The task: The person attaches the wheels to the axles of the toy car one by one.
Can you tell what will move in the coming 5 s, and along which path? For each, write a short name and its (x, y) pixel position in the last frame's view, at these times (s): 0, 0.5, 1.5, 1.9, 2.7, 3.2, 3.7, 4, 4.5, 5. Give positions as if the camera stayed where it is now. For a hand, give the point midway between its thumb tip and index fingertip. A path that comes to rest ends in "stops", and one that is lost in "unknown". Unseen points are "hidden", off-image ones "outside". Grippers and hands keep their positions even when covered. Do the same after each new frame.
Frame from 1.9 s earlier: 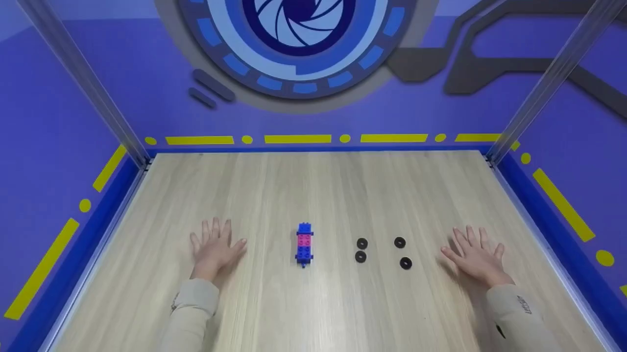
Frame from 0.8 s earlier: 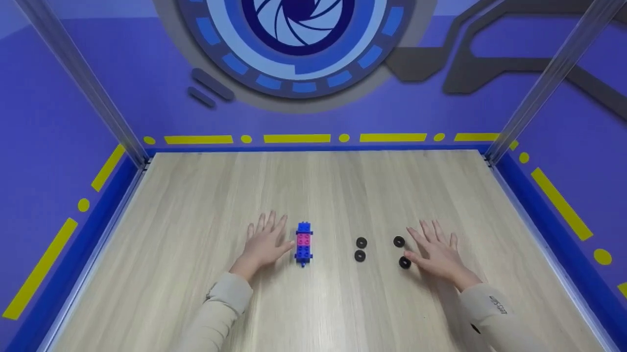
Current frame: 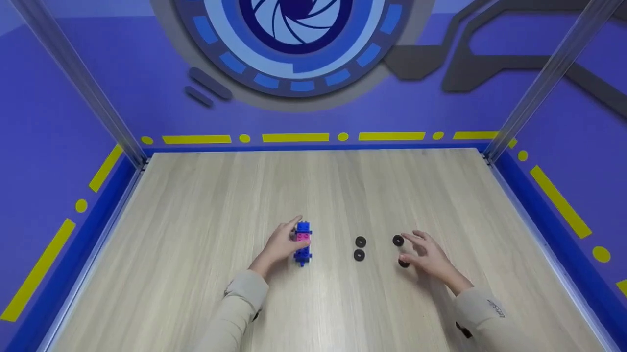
black toy wheel: (404, 261) (404, 261) (404, 260) (404, 260) (403, 259) (404, 260) (404, 260) (403, 259) (400, 254) (389, 253)
right hand: (404, 248) (405, 256) (404, 262) (404, 263) (404, 263) (404, 263) (404, 263) (404, 260) (399, 257) (389, 255)

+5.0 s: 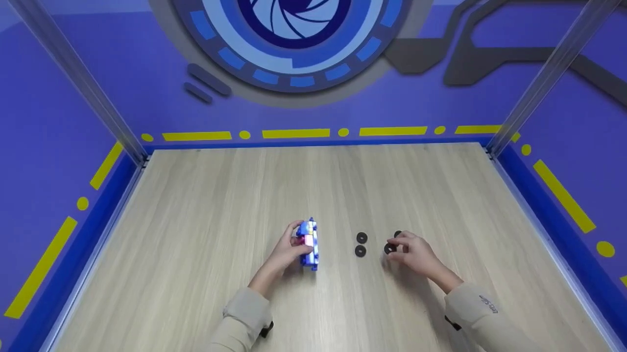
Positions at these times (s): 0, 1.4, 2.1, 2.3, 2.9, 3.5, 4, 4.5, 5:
blue and pink toy car: (310, 242) (324, 246) (331, 248) (331, 248) (332, 247) (332, 247) (331, 246) (331, 242) (330, 241)
black toy wheel: (390, 248) (361, 252) (350, 258) (347, 259) (342, 260) (340, 262) (341, 261) stops
left hand: (311, 236) (327, 239) (334, 240) (335, 240) (334, 238) (335, 239) (335, 238) stops
right hand: (390, 251) (365, 257) (353, 262) (348, 264) stops

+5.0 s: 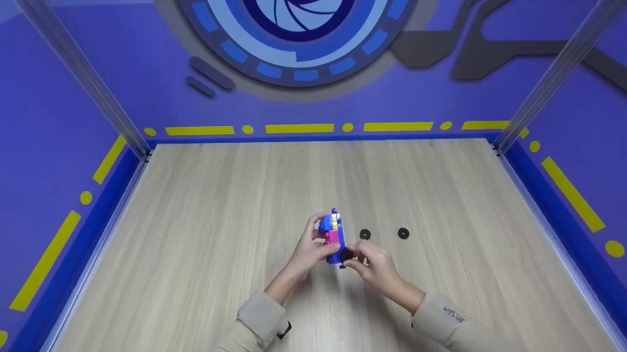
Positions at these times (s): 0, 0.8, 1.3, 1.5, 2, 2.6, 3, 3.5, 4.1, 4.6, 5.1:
blue and pink toy car: (333, 238) (331, 235) (332, 233) (332, 232) (330, 232) (330, 232) (330, 233) (329, 237) (328, 243) (327, 246) (327, 251)
black toy wheel: (346, 254) (344, 250) (344, 249) (344, 249) (343, 248) (342, 247) (343, 249) (341, 253) (338, 257) (336, 261) (335, 265)
left hand: (336, 231) (334, 229) (334, 227) (334, 227) (332, 226) (331, 227) (332, 228) (331, 232) (329, 236) (329, 239) (329, 243)
right hand: (348, 260) (346, 255) (346, 254) (346, 254) (344, 252) (344, 252) (344, 253) (342, 258) (340, 263) (339, 265) (337, 269)

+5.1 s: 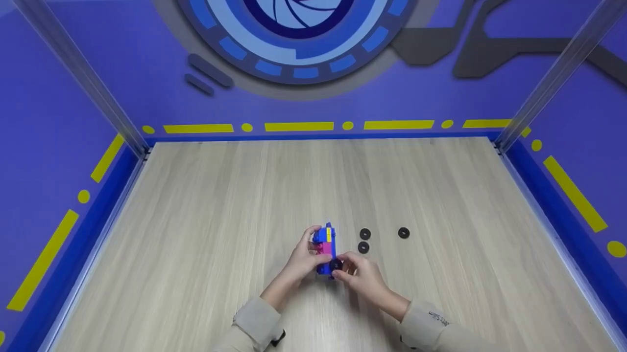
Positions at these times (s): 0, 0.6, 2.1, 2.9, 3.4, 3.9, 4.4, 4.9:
right hand: (337, 269) (343, 268) (401, 238) (406, 234) (406, 234) (405, 235) stops

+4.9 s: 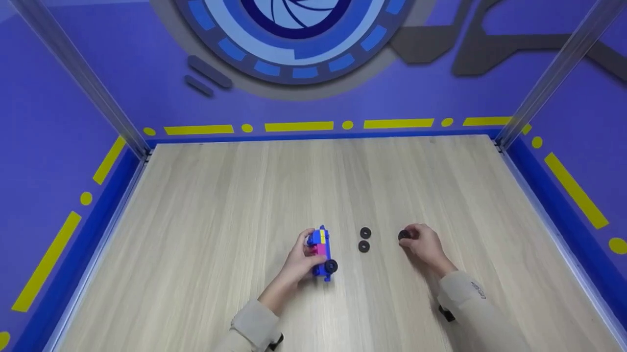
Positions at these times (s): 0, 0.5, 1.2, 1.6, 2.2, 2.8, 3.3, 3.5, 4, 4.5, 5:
black toy wheel: (404, 236) (398, 239) (384, 240) (376, 241) (366, 239) (358, 236) (352, 238) (349, 239) (345, 240) stops
left hand: (322, 245) (323, 246) (323, 246) (324, 247) (326, 247) (328, 248) (331, 248) stops
right hand: (406, 239) (401, 242) (385, 245) (377, 246) (367, 244) (360, 241) (354, 243) (352, 244) (347, 245) stops

